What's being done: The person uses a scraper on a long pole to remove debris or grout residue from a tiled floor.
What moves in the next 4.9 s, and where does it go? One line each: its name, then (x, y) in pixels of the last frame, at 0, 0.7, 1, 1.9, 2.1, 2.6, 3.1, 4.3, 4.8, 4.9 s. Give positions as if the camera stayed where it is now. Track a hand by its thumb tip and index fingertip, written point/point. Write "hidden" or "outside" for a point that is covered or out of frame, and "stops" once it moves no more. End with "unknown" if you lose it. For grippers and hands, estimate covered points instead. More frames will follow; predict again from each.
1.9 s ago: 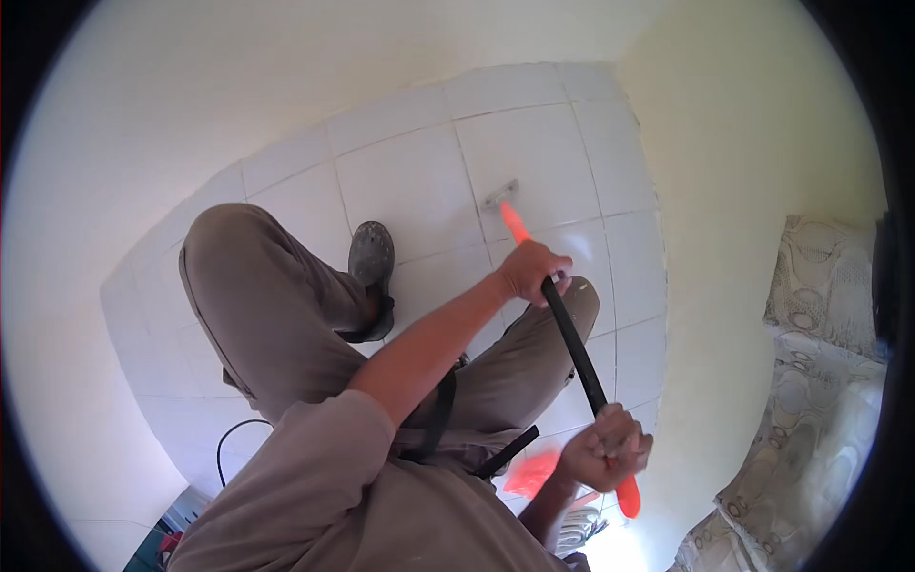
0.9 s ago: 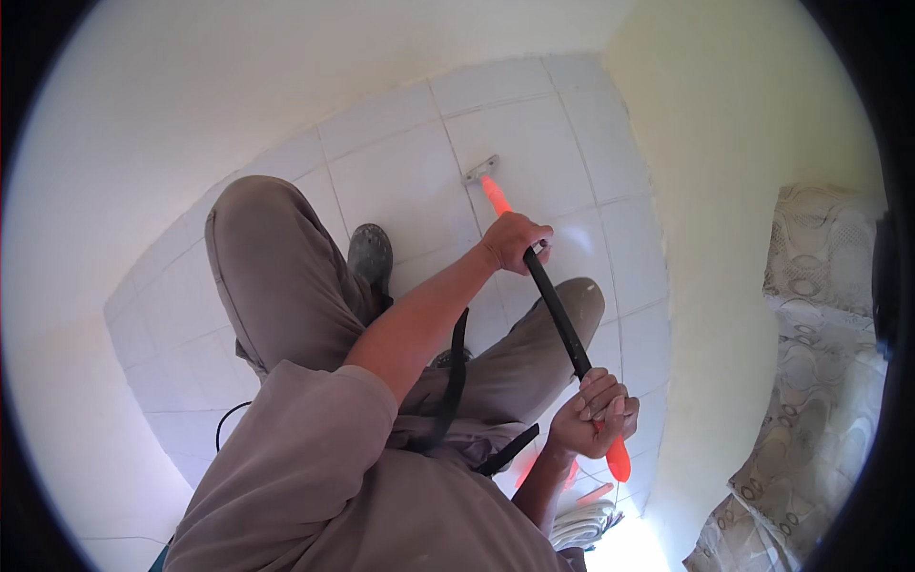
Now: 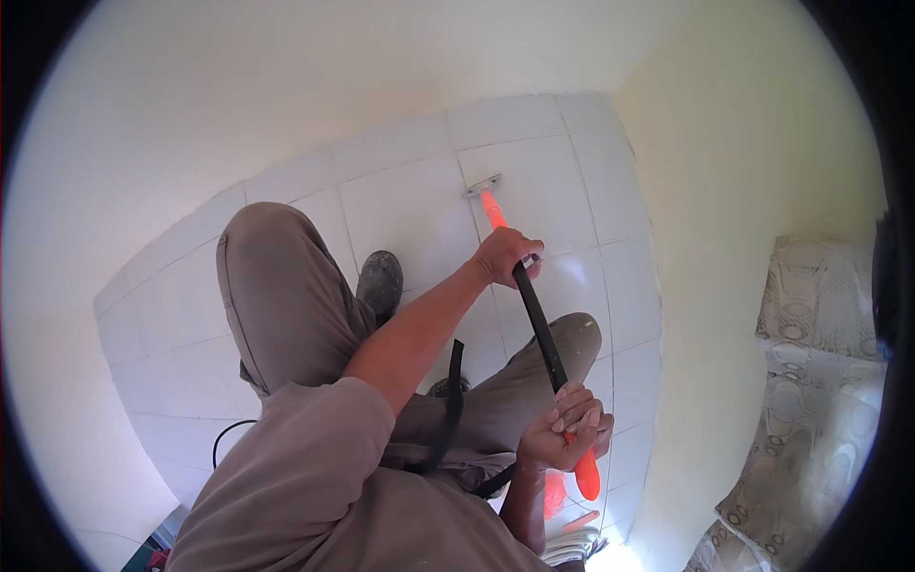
long-handled orange and black floor scraper: (535, 310) (534, 284) (529, 268) (531, 300) (571, 362) (601, 315) (587, 337) (569, 248) (577, 295) (584, 348)
left hand: (533, 257)/(532, 253) (532, 234)/(529, 229) (533, 226)/(529, 221) (537, 254)/(534, 249) (573, 318)/(569, 313) (589, 278)/(588, 266) (574, 293)/(574, 281) (553, 212)/(552, 204) (562, 250)/(562, 242) (569, 305)/(571, 295)
right hand: (589, 399)/(573, 416) (587, 368)/(568, 386) (575, 357)/(557, 371) (571, 398)/(553, 407) (610, 465)/(591, 474) (658, 409)/(636, 421) (642, 431)/(621, 444) (638, 324)/(619, 347) (642, 392)/(622, 407) (643, 451)/(622, 463)

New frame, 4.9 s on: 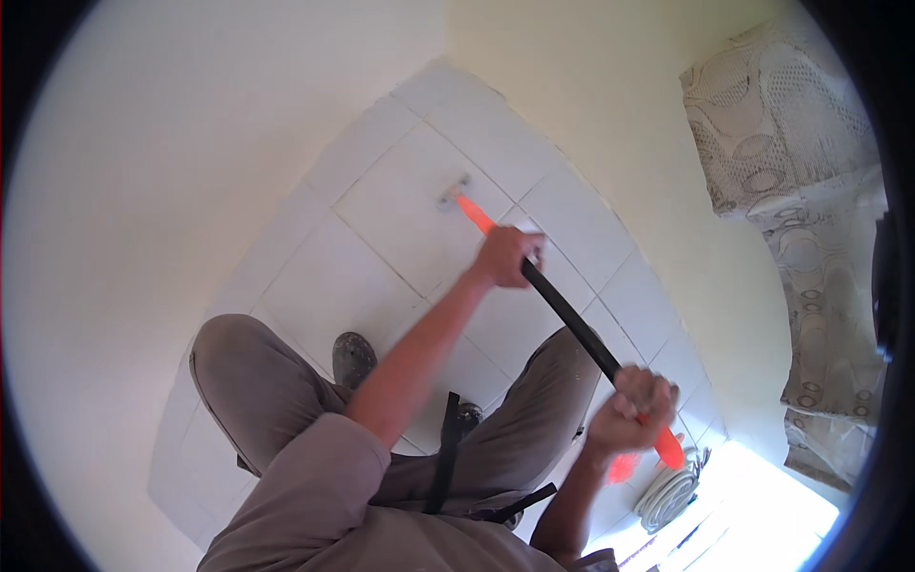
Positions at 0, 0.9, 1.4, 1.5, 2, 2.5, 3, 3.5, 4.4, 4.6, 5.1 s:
long-handled orange and black floor scraper: (558, 303) (582, 363) (568, 340) (572, 350) (528, 393) (492, 402) (496, 405) (511, 391) (542, 421) (553, 386) (568, 386)
left hand: (535, 264)/(531, 255) (560, 317)/(557, 310) (549, 302)/(548, 293) (549, 305)/(546, 298) (527, 332)/(523, 326) (513, 344)/(511, 337) (517, 348)/(518, 338) (549, 320)/(542, 320) (577, 368)/(566, 364) (587, 334)/(575, 332) (597, 332)/(585, 333)
right hand: (664, 383)/(648, 404) (682, 446)/(661, 466) (668, 434)/(649, 455) (672, 435)/(654, 458) (585, 501)/(570, 510) (482, 511)/(472, 519) (488, 512)/(471, 520) (486, 490)/(470, 499) (466, 559)/(476, 549) (488, 522)/(492, 520) (528, 519)/(523, 518)

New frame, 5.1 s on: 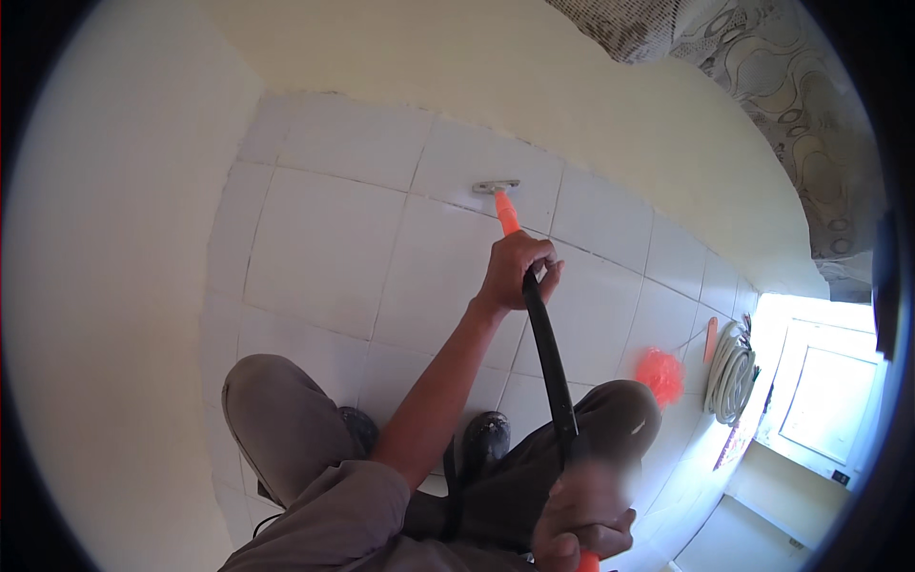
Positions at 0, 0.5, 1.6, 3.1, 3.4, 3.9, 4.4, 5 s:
long-handled orange and black floor scraper: (545, 340) (511, 290) (471, 225) (503, 253) (545, 315) (565, 264) (564, 271) (553, 294)
left hand: (555, 259)/(541, 267) (532, 221)/(517, 223) (520, 185)/(506, 181) (529, 201)/(517, 195) (553, 247)/(544, 240) (567, 219)/(559, 212) (571, 219)/(561, 213) (561, 236)/(551, 229)
right hand: (561, 528)/(560, 517) (484, 465)/(508, 485) (373, 342)/(390, 371) (500, 401)/(507, 440) (564, 471)/(555, 491) (575, 409)/(580, 445) (577, 400)/(586, 440) (540, 441)/(559, 466)

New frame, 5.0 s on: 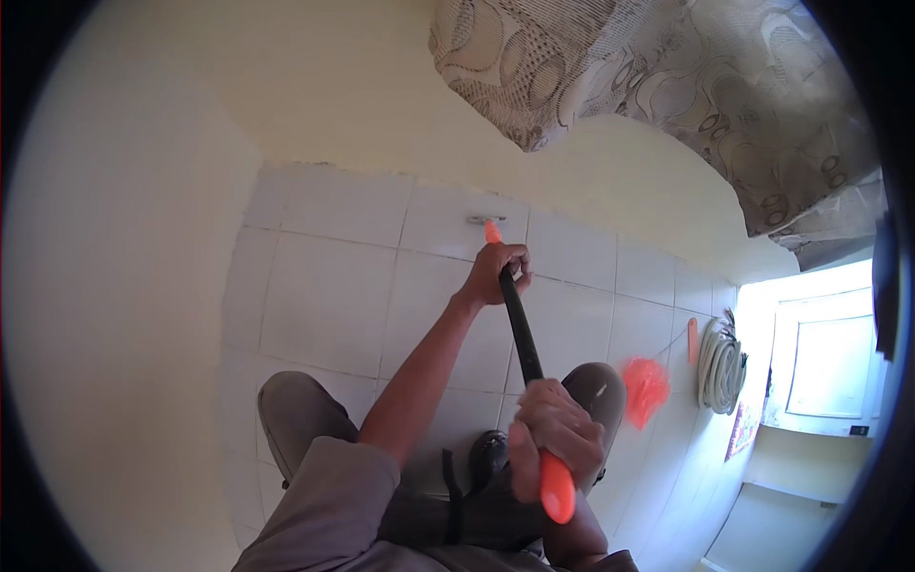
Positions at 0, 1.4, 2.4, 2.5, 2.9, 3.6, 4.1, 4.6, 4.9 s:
long-handled orange and black floor scraper: (518, 317) (525, 357) (540, 335) (541, 318) (538, 312) (536, 315) (535, 360) (533, 343) (553, 327)
left hand: (526, 273)/(517, 268) (537, 306)/(527, 307) (546, 285)/(535, 285) (543, 274)/(532, 274) (544, 269)/(533, 269) (538, 270)/(529, 268) (539, 305)/(531, 302) (539, 286)/(530, 282) (549, 281)/(540, 276)
right hand: (513, 418)/(531, 437) (533, 460)/(529, 467) (559, 425)/(551, 437) (563, 410)/(554, 421) (561, 398)/(554, 409) (551, 400)/(543, 412) (555, 458)/(545, 467) (557, 432)/(545, 445) (583, 416)/(573, 427)

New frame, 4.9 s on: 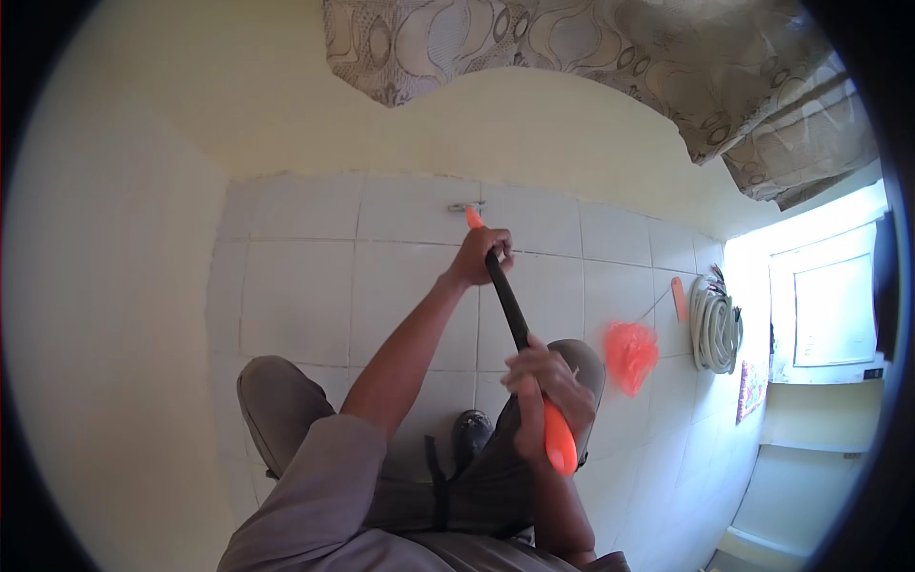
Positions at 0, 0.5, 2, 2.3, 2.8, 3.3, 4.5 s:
long-handled orange and black floor scraper: (506, 295) (508, 281) (531, 304) (529, 286) (558, 318) (574, 285) (605, 318)
left hand: (509, 255)/(500, 251) (516, 247)/(510, 244) (534, 266)/(529, 260) (530, 251)/(526, 246) (549, 276)/(547, 270) (559, 255)/(557, 249) (589, 281)/(583, 271)
right hand: (530, 373)/(522, 386) (513, 361)/(505, 369) (547, 390)/(539, 401) (548, 366)/(543, 381) (583, 399)/(571, 405) (617, 347)/(606, 353) (651, 384)/(636, 387)

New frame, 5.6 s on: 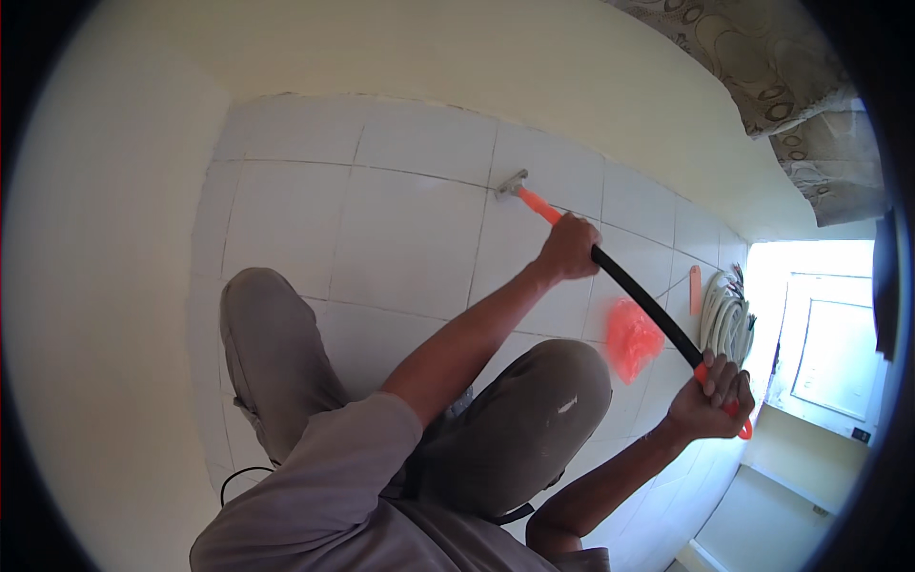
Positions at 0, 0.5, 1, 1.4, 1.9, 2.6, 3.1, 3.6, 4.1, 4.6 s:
long-handled orange and black floor scraper: (631, 286) (612, 270) (605, 267) (598, 292) (588, 269) (574, 256) (577, 269) (597, 279) (601, 321) (597, 309)
left hand: (586, 251)/(583, 249) (570, 238)/(571, 237) (565, 227)/(561, 223) (557, 249)/(552, 246) (545, 233)/(540, 229) (530, 222)/(526, 220) (529, 227)/(525, 227) (547, 248)/(552, 246) (565, 284)/(558, 285) (547, 275)/(553, 271)
right hand: (743, 373)/(727, 394) (731, 362)/(714, 386) (709, 362)/(693, 384) (701, 393)/(686, 412) (703, 362)/(687, 385) (702, 344)/(687, 369) (704, 358)/(690, 379) (731, 367)/(716, 390) (719, 407)/(706, 426) (723, 399)/(709, 419)

